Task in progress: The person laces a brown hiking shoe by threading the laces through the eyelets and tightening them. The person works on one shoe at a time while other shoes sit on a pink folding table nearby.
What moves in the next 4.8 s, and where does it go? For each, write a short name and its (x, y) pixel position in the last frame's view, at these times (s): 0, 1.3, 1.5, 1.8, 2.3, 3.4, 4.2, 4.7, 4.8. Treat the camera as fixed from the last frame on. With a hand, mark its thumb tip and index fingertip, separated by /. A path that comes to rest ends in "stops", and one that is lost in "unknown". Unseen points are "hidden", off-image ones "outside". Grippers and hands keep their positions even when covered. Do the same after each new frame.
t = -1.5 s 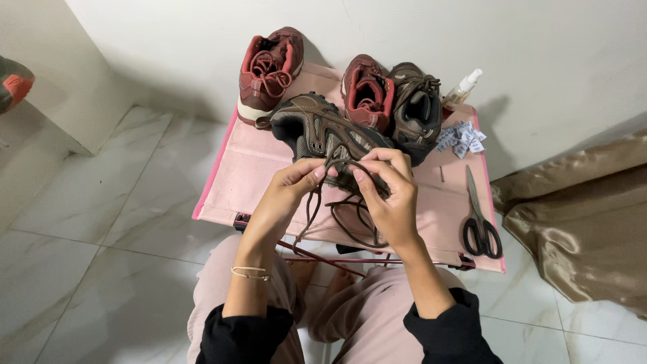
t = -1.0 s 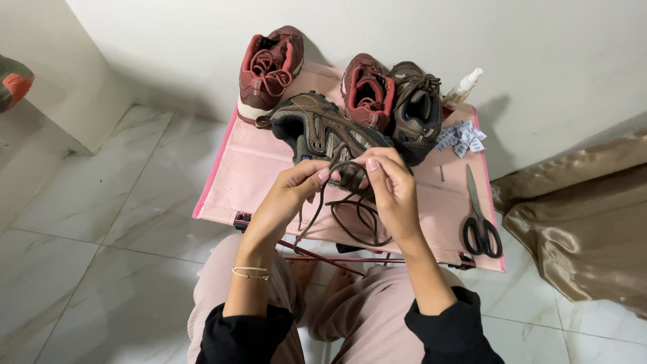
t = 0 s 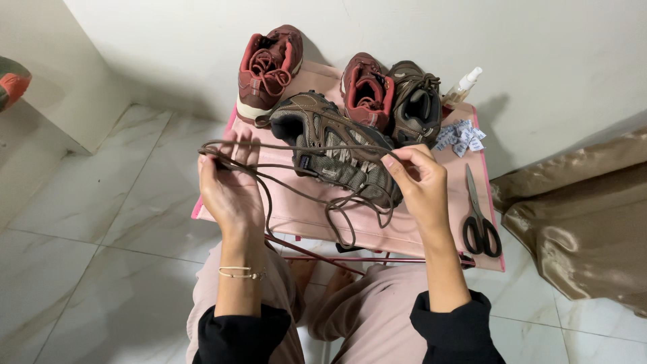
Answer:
brown shoelace: (318, 182) (332, 196) (327, 204) (340, 237) (361, 198) (355, 203) (341, 204) (332, 237) (331, 242)
left hand: (207, 155)/(217, 154) (311, 159)/(321, 170) (306, 167)/(307, 173) (350, 176)/(332, 185) (354, 200)/(345, 185) (339, 206)/(342, 190) (345, 215)/(342, 193) (357, 187)/(357, 194) (356, 190)/(355, 194)
right hand: (387, 157)/(387, 157) (346, 185)/(338, 181) (346, 199)/(339, 201) (346, 217)/(335, 217) (396, 168)/(394, 157) (377, 189)/(385, 181) (360, 203)/(358, 198) (354, 219)/(349, 222) (358, 224)/(349, 221)

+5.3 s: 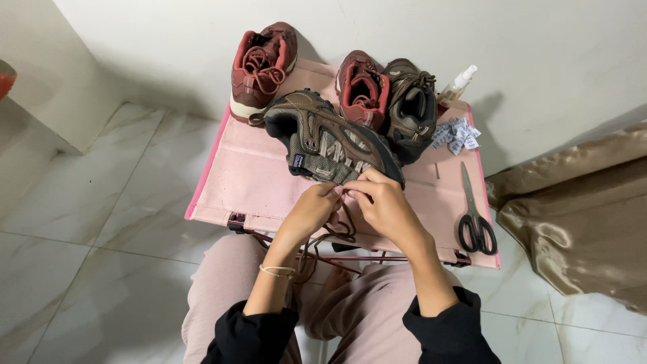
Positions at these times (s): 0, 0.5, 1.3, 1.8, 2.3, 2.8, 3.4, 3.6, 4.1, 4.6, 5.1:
brown shoelace: (337, 224) (335, 218) (338, 207) (338, 211) (340, 208) (339, 209) (342, 191) (340, 194) (347, 188) (347, 207) (348, 209)
left hand: (340, 189)/(343, 204) (328, 188)/(331, 206) (329, 186)/(335, 205) (335, 188)/(338, 203) (345, 185)/(351, 187) (332, 179)/(345, 187) (330, 178)/(340, 194) (328, 183)/(335, 198) (321, 188)/(326, 204) (332, 188)/(333, 207) (332, 187)/(332, 207)
right hand: (353, 190)/(342, 186) (341, 195)/(334, 193) (373, 178)/(366, 172) (350, 186)/(344, 187) (359, 179)/(351, 184) (356, 176)/(345, 164) (403, 156)/(396, 158) (377, 167)/(370, 142) (391, 163)/(388, 164) (345, 184)/(347, 187) (338, 188)/(338, 188)

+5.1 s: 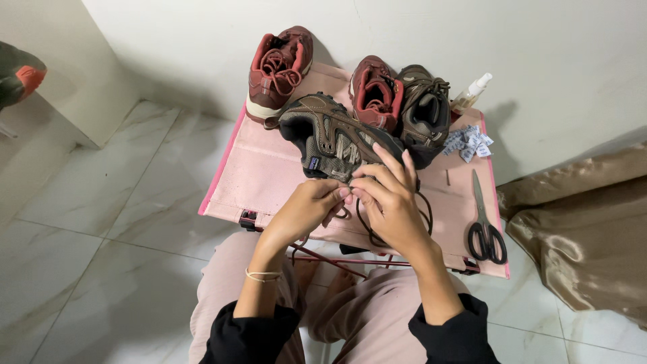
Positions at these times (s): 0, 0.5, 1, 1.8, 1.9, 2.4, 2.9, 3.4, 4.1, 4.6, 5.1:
brown hiking shoe: (342, 142) (342, 143) (342, 142) (342, 144) (343, 144) (342, 144) (341, 143) (345, 146) (342, 160) (331, 162) (328, 159)
brown shoelace: (360, 210) (361, 214) (364, 213) (365, 207) (365, 205) (362, 206) (363, 211) (367, 236) stops
left hand: (345, 188)/(344, 207) (349, 192)/(353, 211) (347, 189)/(346, 211) (342, 189)/(346, 206) (339, 187)/(345, 204) (340, 187)/(348, 200) (345, 189)/(355, 197) (313, 168)/(307, 186) (330, 163)/(311, 165) (321, 166)/(299, 161) (320, 167)/(303, 168)
right hand: (352, 189)/(351, 188) (356, 187)/(350, 183) (366, 183)/(355, 169) (380, 174)/(377, 174) (390, 168)/(391, 169) (386, 171)/(387, 170) (365, 180)/(361, 177) (396, 164)/(410, 145) (375, 180)/(391, 184) (358, 189)/(365, 185) (332, 165)/(328, 148)

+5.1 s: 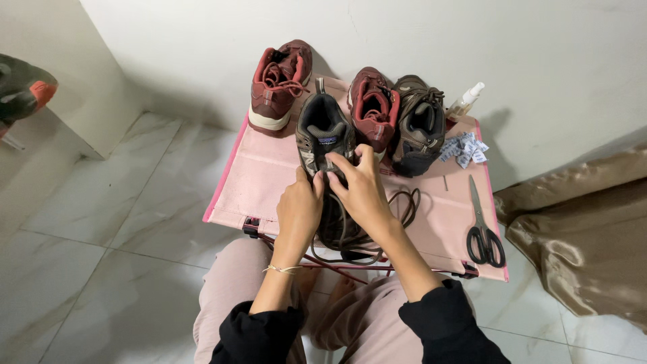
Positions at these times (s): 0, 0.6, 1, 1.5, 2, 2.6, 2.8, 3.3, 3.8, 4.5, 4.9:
brown shoelace: (364, 241) (364, 241) (360, 233) (359, 235) (360, 238) (362, 238) (365, 237) (373, 231) (362, 235) (375, 229) (376, 235)
left hand: (321, 175)/(304, 176) (324, 179)/(302, 173) (324, 161)/(330, 156) (319, 186)/(319, 181) (330, 210)/(321, 211) (323, 207)/(314, 210) (321, 204)/(314, 207) (312, 183)/(303, 190) (284, 154)/(304, 156) (322, 196)/(317, 191) (331, 210)/(319, 202)
right hand: (332, 173)/(328, 157) (332, 171)/(324, 157) (357, 176)/(350, 175) (361, 206)/(363, 199) (352, 201)/(346, 195) (353, 201)/(349, 183) (369, 186)/(366, 165) (371, 188)/(366, 170) (356, 218)/(340, 206) (384, 187)/(388, 182) (375, 202)/(381, 200)

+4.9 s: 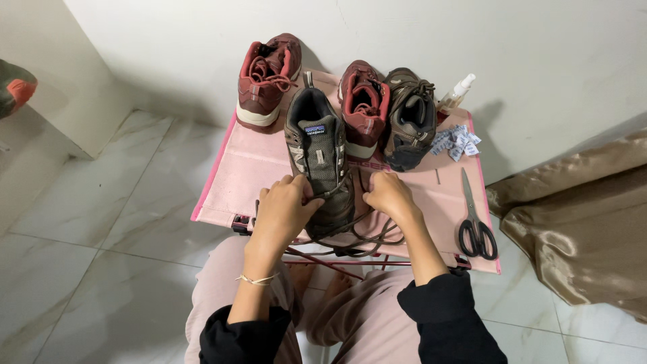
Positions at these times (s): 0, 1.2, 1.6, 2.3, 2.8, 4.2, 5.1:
brown shoelace: (362, 231) (374, 221) (374, 208) (378, 208) (364, 172) (372, 168) (360, 243)
left hand: (319, 205)/(307, 198) (360, 192)/(353, 163) (333, 165)/(341, 169) (355, 182)/(353, 146) (253, 148)/(273, 150) (327, 165)/(327, 162) (344, 189)/(338, 185)
right hand: (365, 196)/(371, 194) (393, 153)/(390, 141) (393, 166)/(392, 155) (377, 167)/(368, 152) (434, 145)/(420, 134) (460, 144)/(465, 135) (359, 196)/(350, 205)

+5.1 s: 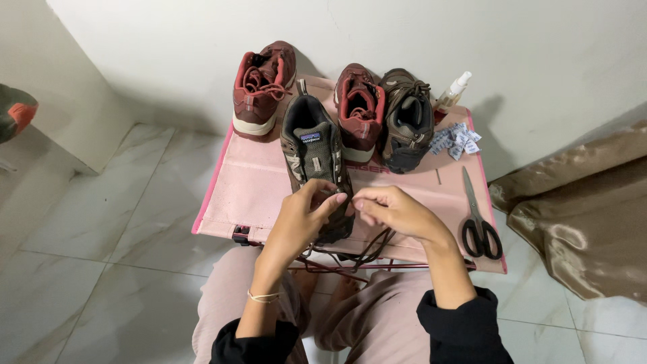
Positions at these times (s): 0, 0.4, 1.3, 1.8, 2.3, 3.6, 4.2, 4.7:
brown shoelace: (359, 251) (360, 250) (360, 255) (359, 254) (359, 255) (345, 231) (346, 239) (355, 230)
left hand: (340, 198)/(334, 193) (333, 189)/(335, 184) (327, 192)/(331, 184) (330, 192)/(332, 186) (330, 193)/(327, 190) (296, 165)/(301, 171) (312, 167)/(330, 176) (311, 193)/(295, 190)
right hand: (357, 204)/(348, 213) (354, 204)/(353, 198) (346, 201)/(342, 197) (343, 197)/(338, 193) (337, 198)/(339, 188) (349, 197)/(347, 192) (334, 193)/(333, 184) (362, 175)/(349, 179)

